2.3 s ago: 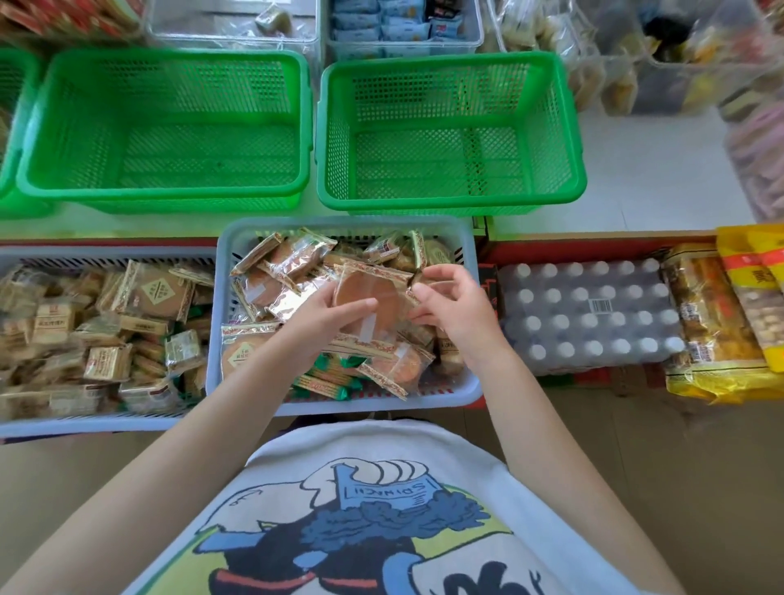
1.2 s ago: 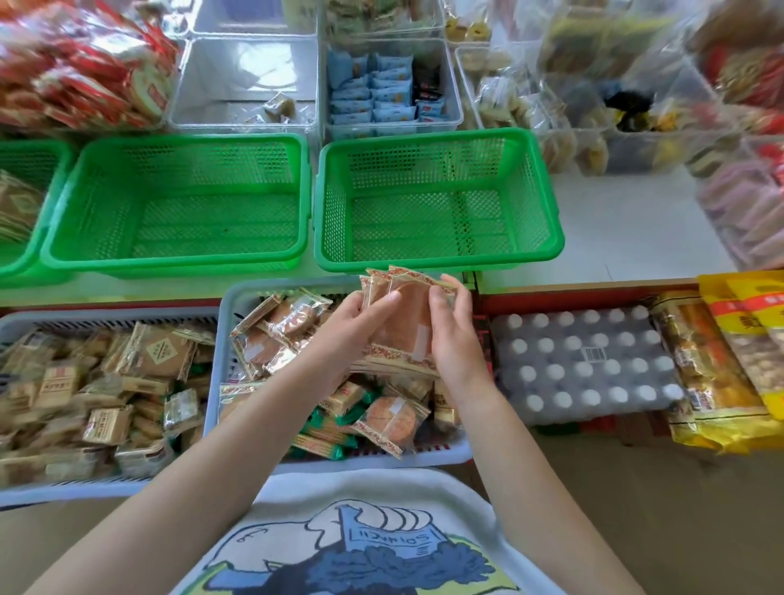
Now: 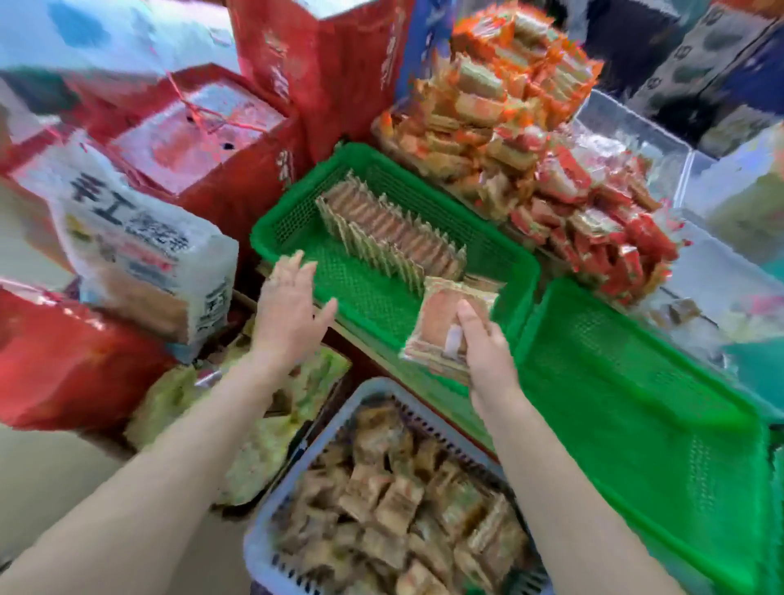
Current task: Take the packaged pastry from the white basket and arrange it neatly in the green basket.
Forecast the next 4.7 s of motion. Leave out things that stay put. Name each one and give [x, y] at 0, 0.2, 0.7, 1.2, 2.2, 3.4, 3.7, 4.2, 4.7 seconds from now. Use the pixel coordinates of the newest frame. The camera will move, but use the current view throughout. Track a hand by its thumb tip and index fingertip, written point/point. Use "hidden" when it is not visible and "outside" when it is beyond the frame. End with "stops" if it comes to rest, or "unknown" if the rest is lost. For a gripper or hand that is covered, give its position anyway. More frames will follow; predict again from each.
stack of wrapped round pastries: [448, 325] [370, 251] [315, 252] [306, 240] [315, 244] stops
pair of wrapped rectangular pastries: hidden hidden hidden hidden hidden [397, 505] [333, 517] [288, 509] [418, 499]
left hand: [334, 297]/[307, 262] [312, 271]/[266, 225] [311, 274]/[268, 227] [310, 271]/[268, 225] [308, 277]/[275, 237] [371, 516]/[365, 479] [332, 505]/[333, 497] [297, 510]/[298, 489] [409, 484]/[406, 474]
right hand: [455, 299]/[454, 314] [369, 219]/[404, 249] [310, 216]/[350, 242] [302, 203]/[327, 249] [347, 259]/[350, 281] [375, 540]/[417, 489] [363, 526]/[388, 501] [358, 491]/[383, 479] [434, 510]/[448, 484]

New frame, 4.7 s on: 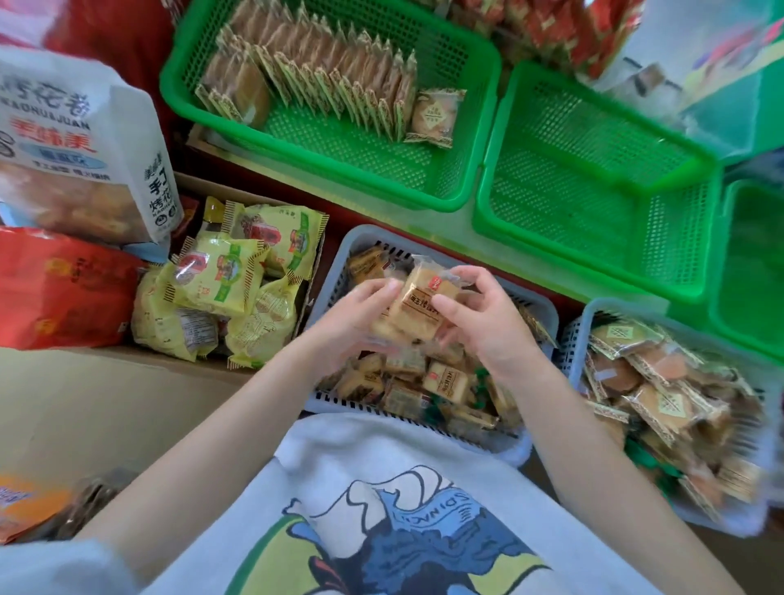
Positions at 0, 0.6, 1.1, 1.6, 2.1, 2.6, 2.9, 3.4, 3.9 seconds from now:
pair of wrapped rectangular pastries: [419, 302] [549, 202] [540, 149] [509, 141] [511, 131] [505, 140] stops
small stack of wrapped rectangular pastries: hidden hidden hidden hidden hidden hidden [468, 369] [459, 382] [446, 383]
left hand: [407, 283]/[403, 288] [551, 210]/[536, 159] [494, 170]/[499, 116] [492, 171]/[498, 117] [489, 171]/[498, 116] [496, 179]/[495, 127] [464, 289]/[465, 287] [425, 363]/[423, 357] [433, 389]/[421, 382]
right hand: [434, 298]/[441, 278] [569, 196]/[556, 202] [543, 131]/[557, 149] [521, 110]/[533, 144] [505, 100]/[510, 140] [538, 147]/[538, 159] [516, 305]/[517, 307] [447, 393]/[461, 378] [484, 423]/[486, 397]

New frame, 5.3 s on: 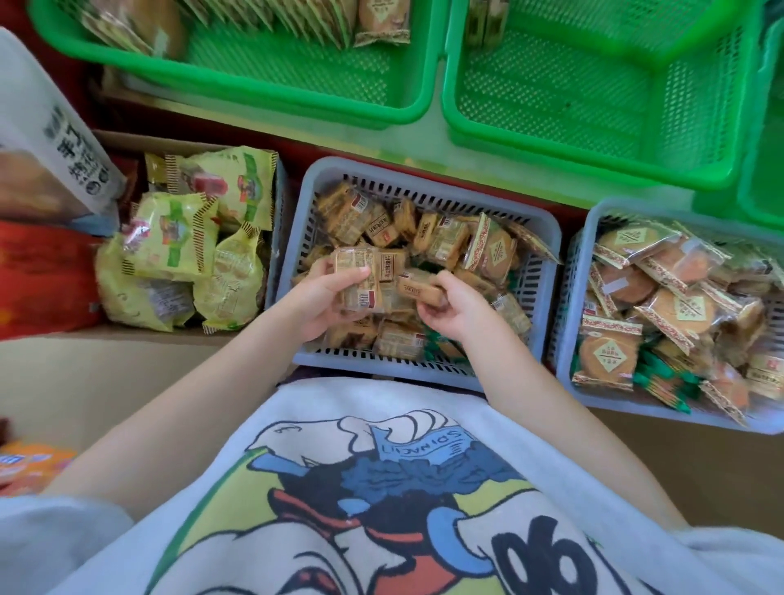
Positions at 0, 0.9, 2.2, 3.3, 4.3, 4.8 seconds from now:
small stack of wrapped rectangular pastries: [370, 280] [562, 125] [539, 18] stops
stack of wrapped rectangular pastries: hidden hidden hidden [397, 298] [345, 292] [348, 270]
left hand: [368, 274]/[357, 261] [566, 86]/[530, 118] [457, 65]/outside [388, 298]/[384, 283] [352, 305]/[342, 263] [361, 256]/[358, 248]
right hand: [426, 280]/[427, 285] [563, 131]/[568, 145] outside/[578, 17] [446, 307]/[443, 305] [403, 327]/[415, 313] [370, 260]/[374, 271]

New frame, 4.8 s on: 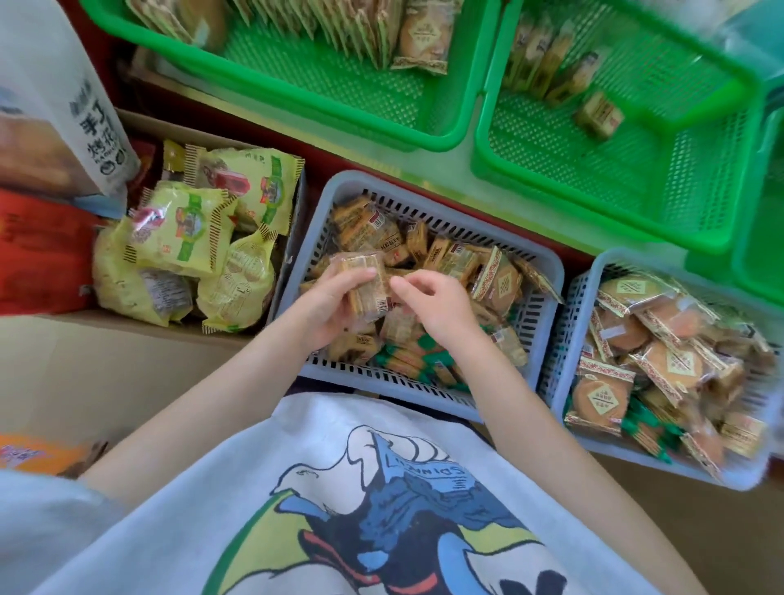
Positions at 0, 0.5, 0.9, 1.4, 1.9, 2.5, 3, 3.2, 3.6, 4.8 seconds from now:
stack of wrapped rectangular pastries: [365, 286] [344, 303] [398, 252] [610, 181] [676, 152] [613, 99] [606, 87] [600, 85] [598, 80] [616, 77]
left hand: [382, 274]/[374, 263] [345, 286]/[338, 284] [390, 228]/[376, 203] [639, 180]/[603, 168] [720, 131]/[661, 126] [563, 134]/[536, 86] [608, 140]/[564, 112] [610, 135]/[559, 124] [605, 131]/[557, 149] [590, 136]/[557, 164]
right hand: [391, 279]/[392, 290] [386, 288]/[404, 274] [466, 225]/[467, 215] [650, 165]/[656, 152] [702, 137]/[656, 150] [634, 70]/[627, 119] [634, 50]/[623, 113] [628, 46]/[609, 111] [623, 49]/[605, 103] [649, 45]/[602, 75]

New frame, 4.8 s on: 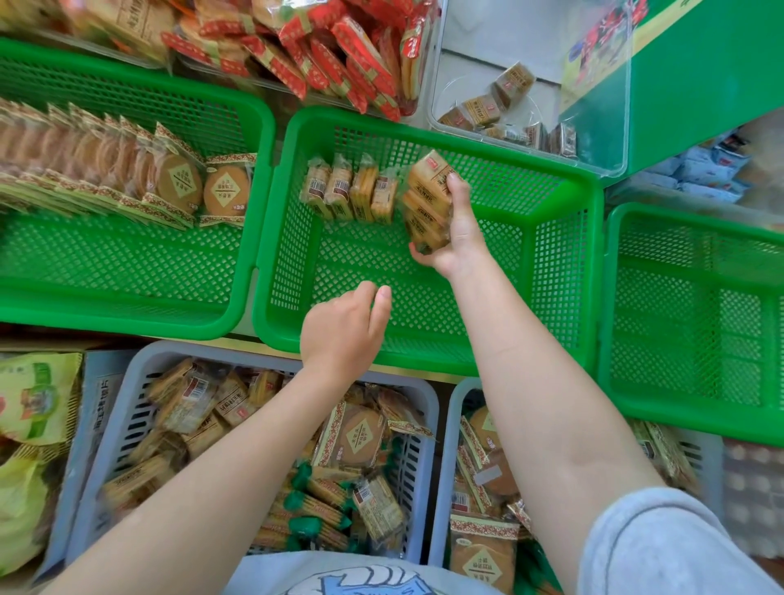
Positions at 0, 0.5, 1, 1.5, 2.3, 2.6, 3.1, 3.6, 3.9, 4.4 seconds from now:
stack of wrapped rectangular pastries: [429, 201] [456, 192] [430, 195] [428, 208] [434, 198] [434, 200] [435, 215] stops
wrapped round pastry with diamond label: [352, 436] [352, 436] [352, 436] [352, 436] [352, 436] [352, 436] [352, 436] [352, 436] [342, 429] [344, 455]
left hand: [382, 290]/[365, 314] [382, 290]/[365, 315] [382, 292]/[367, 307] [384, 287]/[366, 307] [381, 288]/[365, 313] [381, 290]/[366, 313] [380, 289]/[364, 318] [293, 437]/[291, 406] [306, 441]/[313, 417] [334, 459]/[334, 445]
right hand: [442, 175]/[419, 198] [439, 181]/[490, 183] [431, 170]/[450, 196] [404, 198]/[467, 193] [409, 181]/[474, 209] [402, 193]/[474, 207] [419, 214]/[470, 222] [348, 448]/[357, 434] [309, 477]/[365, 403] [356, 452]/[360, 471]

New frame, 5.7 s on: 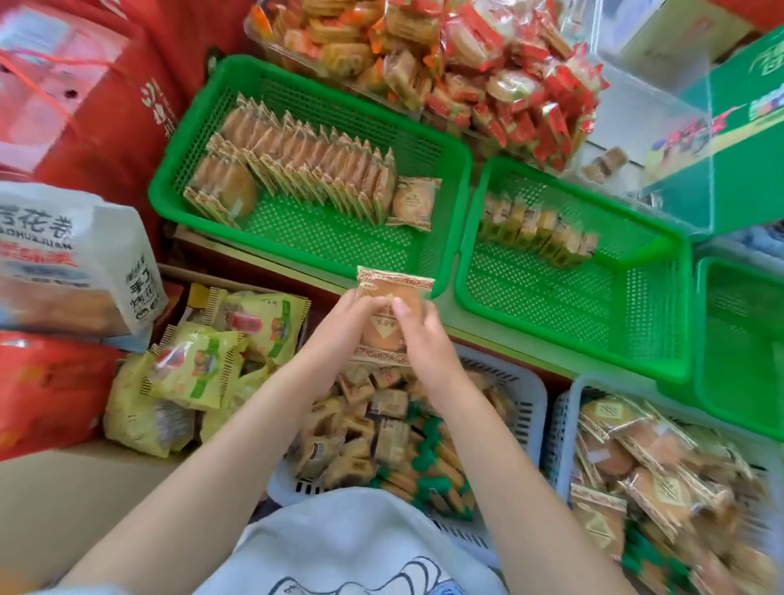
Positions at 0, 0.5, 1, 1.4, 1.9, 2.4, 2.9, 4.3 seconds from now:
wrapped round pastry with diamond label: [390, 317] [308, 217] [256, 204] [266, 204] stops
bunch of wrapped rectangular pastries: hidden hidden [354, 359] [354, 359] [362, 363] [359, 375] [318, 405] [642, 340]
left hand: [392, 295]/[392, 294] [251, 250]/[202, 212] [252, 250]/[203, 214] [247, 253]/[217, 219] [305, 401]/[299, 357] [311, 393]/[304, 357] [308, 407]/[303, 398] [632, 324]/[621, 320]
right hand: [396, 301]/[396, 303] [284, 184]/[322, 208] [243, 200]/[267, 194] [289, 201]/[290, 205] [370, 358]/[386, 346] [349, 377]/[366, 365] [363, 347]/[376, 336] [637, 349]/[619, 345]

